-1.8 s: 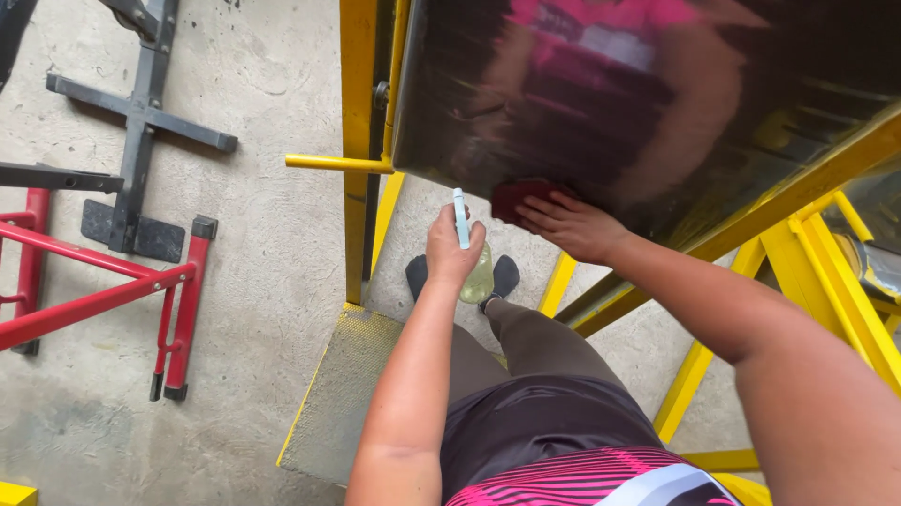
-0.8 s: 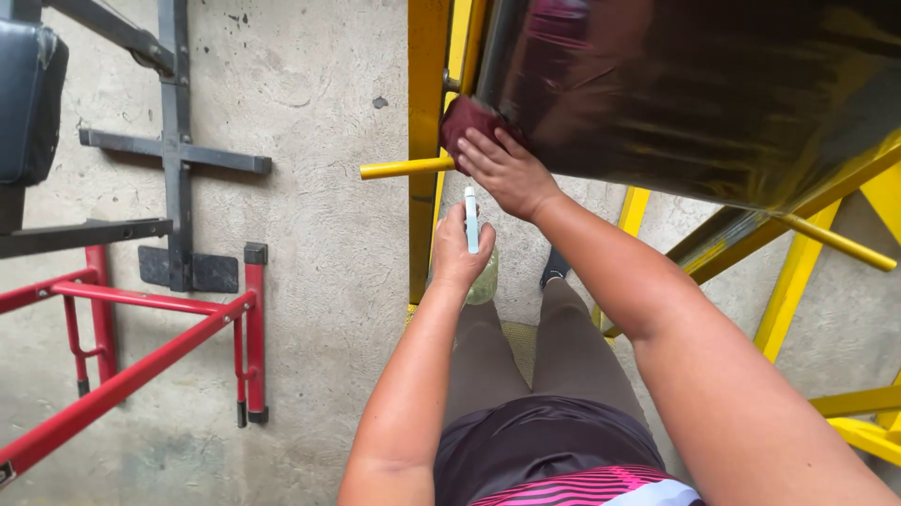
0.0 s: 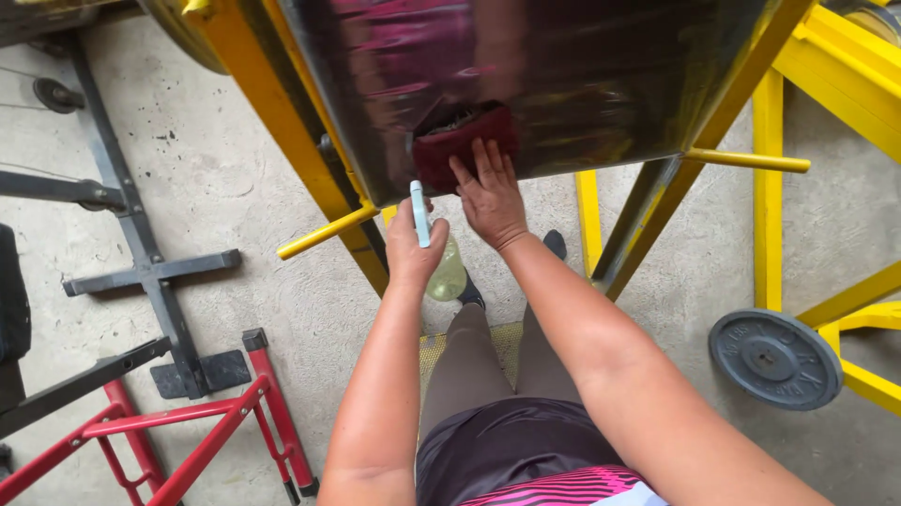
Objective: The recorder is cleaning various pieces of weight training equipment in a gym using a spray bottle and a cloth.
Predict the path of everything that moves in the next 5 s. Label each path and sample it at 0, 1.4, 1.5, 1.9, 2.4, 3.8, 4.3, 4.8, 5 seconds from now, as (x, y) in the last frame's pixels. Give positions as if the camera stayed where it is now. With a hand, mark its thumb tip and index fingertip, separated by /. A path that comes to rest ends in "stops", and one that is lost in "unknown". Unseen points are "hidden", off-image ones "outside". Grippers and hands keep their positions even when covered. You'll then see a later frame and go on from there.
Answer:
clear spray bottle with light blue nozzle: (436, 247) (489, 230) (493, 228) (467, 216) (516, 224) (521, 223) (561, 192) (578, 179) (583, 177)
maroon cleaning cloth: (463, 143) (635, 121) (689, 105) (528, 141) (633, 147) (691, 81) (661, 6) (611, 127) outside
left hand: (441, 220)/(429, 205) (502, 198)/(487, 198) (508, 197)/(493, 192) (476, 196)/(461, 173) (526, 208)/(512, 189) (534, 198)/(523, 180) (576, 168)/(568, 138) (597, 152)/(587, 125) (604, 145)/(591, 119)
right hand: (461, 189)/(449, 159) (631, 113)/(644, 126) (698, 94)/(696, 106) (511, 144)/(530, 144) (638, 146)/(648, 143) (651, 114)/(686, 82) (621, 59)/(646, 10) (571, 169)/(582, 131) (618, 26)/outside

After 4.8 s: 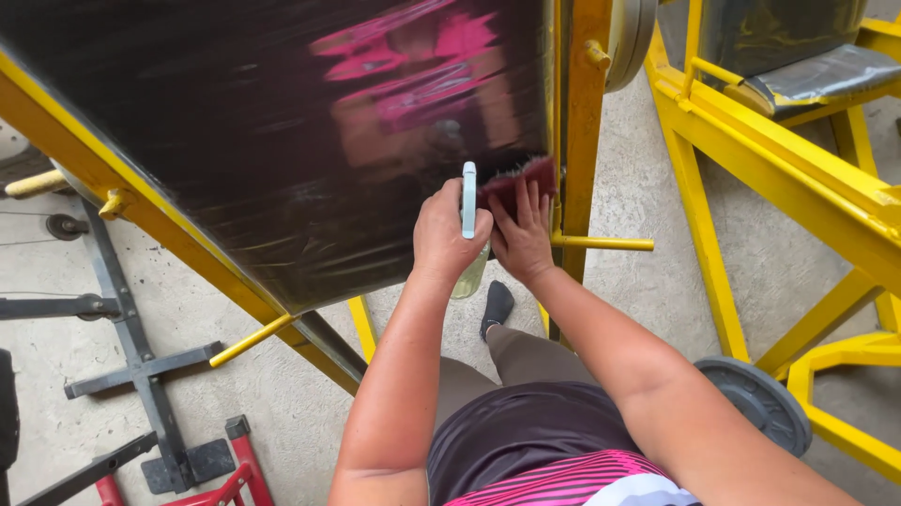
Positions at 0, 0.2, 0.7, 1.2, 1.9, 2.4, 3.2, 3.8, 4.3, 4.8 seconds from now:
clear spray bottle with light blue nozzle: (467, 236) (470, 234) (426, 196) (422, 188) (380, 231) (422, 283) (463, 305) (471, 310) (505, 301) (486, 293)
maroon cleaning cloth: (518, 187) (520, 52) (454, 156) (461, 140) (470, 114) (480, 225) (524, 238) (513, 233) (593, 235) (538, 232)
left hand: (479, 212)/(469, 190) (481, 206)/(470, 184) (428, 157)/(417, 134) (435, 151)/(428, 123) (415, 195)/(409, 184) (454, 268)/(442, 257) (487, 284)/(477, 267) (493, 285)/(481, 272) (524, 281)/(514, 267) (503, 265)/(495, 261)
right hand: (490, 226)/(492, 193) (490, 108)/(508, 58) (437, 217)/(425, 175) unknown

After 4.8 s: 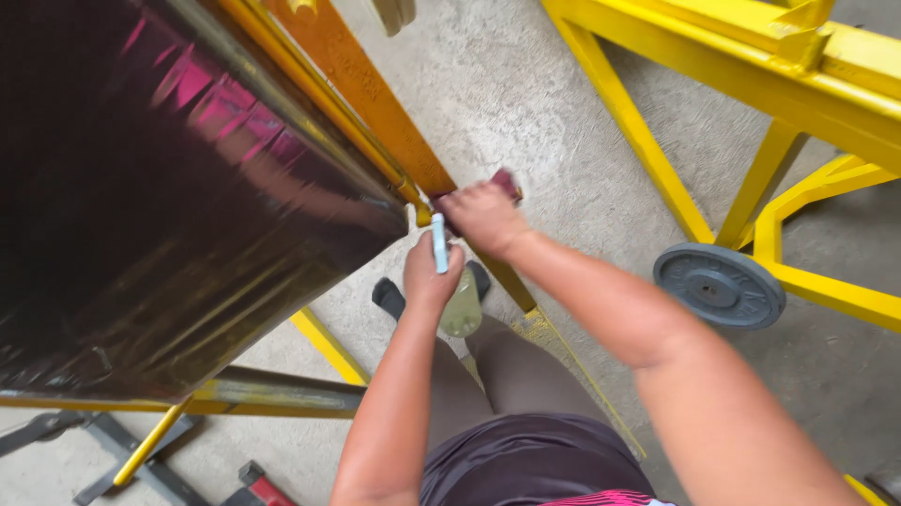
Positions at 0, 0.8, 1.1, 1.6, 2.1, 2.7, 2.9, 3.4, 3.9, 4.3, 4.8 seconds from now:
clear spray bottle with light blue nozzle: (453, 281) (435, 293) (449, 290) (445, 285) (440, 276) (436, 268) (439, 266) (447, 236) (427, 266) (425, 271) (432, 261)
maroon cleaning cloth: (481, 197) (468, 211) (516, 210) (412, 162) (424, 171) (388, 103) (430, 133) (474, 174) (425, 156) (362, 90) (424, 165)
left hand: (458, 246)/(450, 244) (441, 263)/(432, 256) (464, 263)/(456, 252) (450, 248)/(440, 242) (445, 243)/(436, 231) (439, 235)/(431, 226) (439, 233)/(431, 221) (439, 178)/(434, 187) (429, 227)/(410, 216) (429, 240)/(412, 223) (433, 230)/(397, 208)
right hand: (460, 216)/(449, 200) (437, 234)/(436, 229) (497, 227)/(487, 218) (434, 174)/(422, 156) (432, 160)/(428, 150) (388, 123)/(388, 111) (422, 177)/(416, 162) (460, 197)/(466, 187) (425, 185)/(420, 156) (376, 105)/(369, 90) (427, 181)/(417, 171)

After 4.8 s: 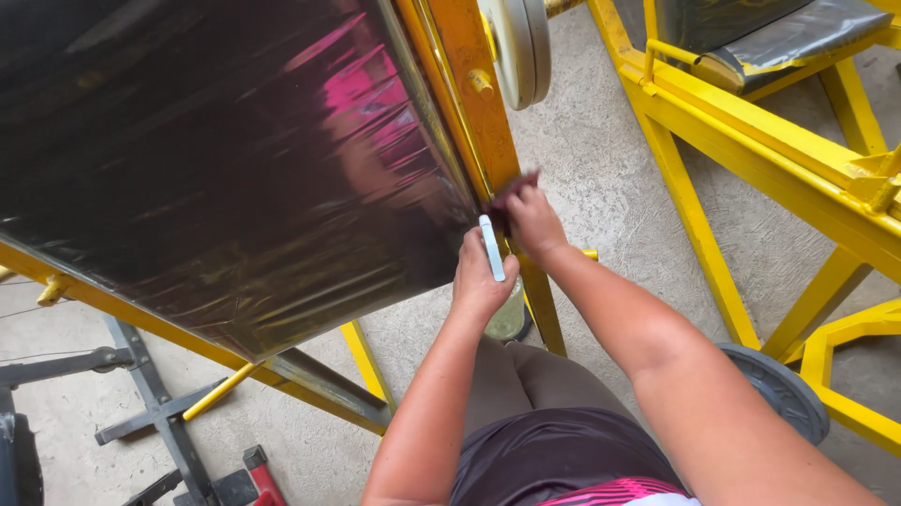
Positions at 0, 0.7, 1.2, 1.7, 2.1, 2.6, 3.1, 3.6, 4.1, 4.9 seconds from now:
clear spray bottle with light blue nozzle: (501, 285) (470, 194) (446, 186) (440, 182) (453, 182) (473, 158) (480, 88) (482, 19) outside outside
maroon cleaning cloth: (512, 198) (520, 138) outside (442, 47) outside (452, 4) outside outside outside outside
left hand: (510, 257)/(483, 229) (478, 157)/(455, 131) (447, 144)/(430, 124) (452, 138)/(434, 124) (466, 135)/(445, 127) (485, 83)/(454, 111) outside/(455, 38) outside outside outside
right hand: (510, 213)/(504, 202) (527, 135)/(530, 129) (427, 27)/(428, 3) (452, 64)/(449, 51) (437, 32)/(432, 14) (457, 38)/(447, 25) outside outside outside outside

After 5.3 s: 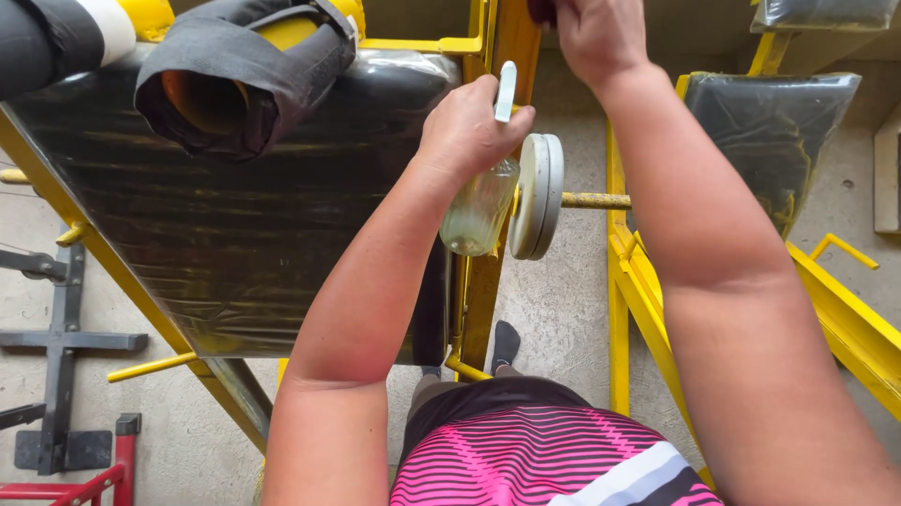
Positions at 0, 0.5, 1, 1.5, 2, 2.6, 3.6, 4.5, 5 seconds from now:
clear spray bottle with light blue nozzle: (484, 173) (481, 216) (488, 259) (547, 287) (539, 288) (554, 272) (564, 270) (552, 255) (552, 253)
maroon cleaning cloth: (542, 11) (521, 29) (526, 104) (562, 197) (549, 124) (557, 185) (556, 199) (557, 199) (545, 128)
left hand: (530, 111)/(496, 109) (520, 166)/(490, 163) (525, 222)/(501, 214) (566, 269)/(557, 247) (556, 271)/(547, 247) (567, 259)/(559, 238) (579, 253)/(571, 234) (572, 238)/(567, 223) (570, 236)/(567, 220)
right hand: (557, 15)/(536, 16) (552, 37)/(524, 18) (531, 142)/(521, 123) (562, 229)/(563, 204) (537, 150)/(553, 116) (538, 210)/(562, 172) (540, 222)/(559, 190) (550, 227)/(557, 194) (539, 152)/(551, 120)

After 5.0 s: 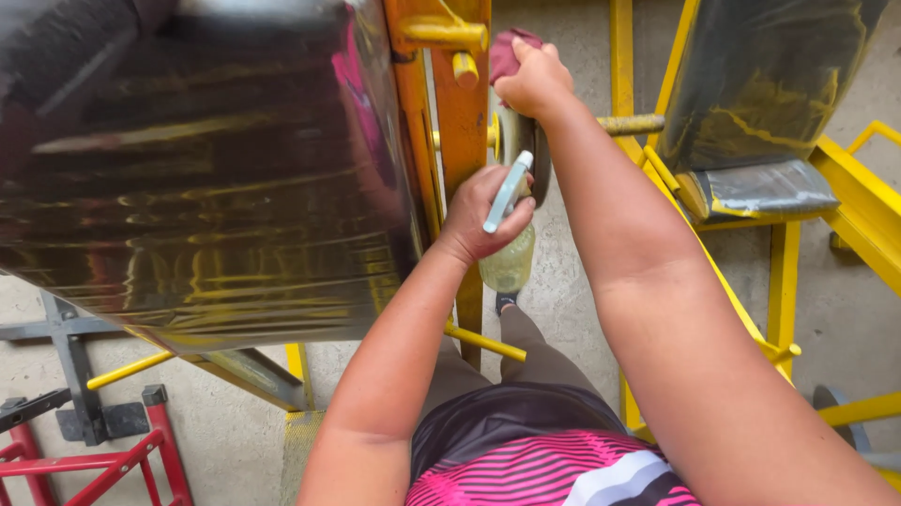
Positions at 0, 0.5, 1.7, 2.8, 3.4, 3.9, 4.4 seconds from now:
clear spray bottle with light blue nozzle: (508, 229) (510, 230) (509, 223) (586, 244) (610, 220) (614, 200) (624, 214)
maroon cleaning cloth: (510, 53) (533, 149) (526, 84) (608, 110) (592, 106) (663, 113) (600, 112)
left hand: (528, 206)/(525, 184) (528, 206)/(526, 186) (529, 199)/(529, 177) (609, 216)/(595, 201) (626, 175)/(603, 179) (633, 151)/(608, 158) (635, 178)/(616, 174)
right hand: (504, 88)/(518, 41) (529, 186)/(531, 145) (514, 127)/(530, 73) (561, 139)/(562, 100) (577, 128)/(560, 103) (671, 119)/(661, 88) (583, 136)/(571, 108)

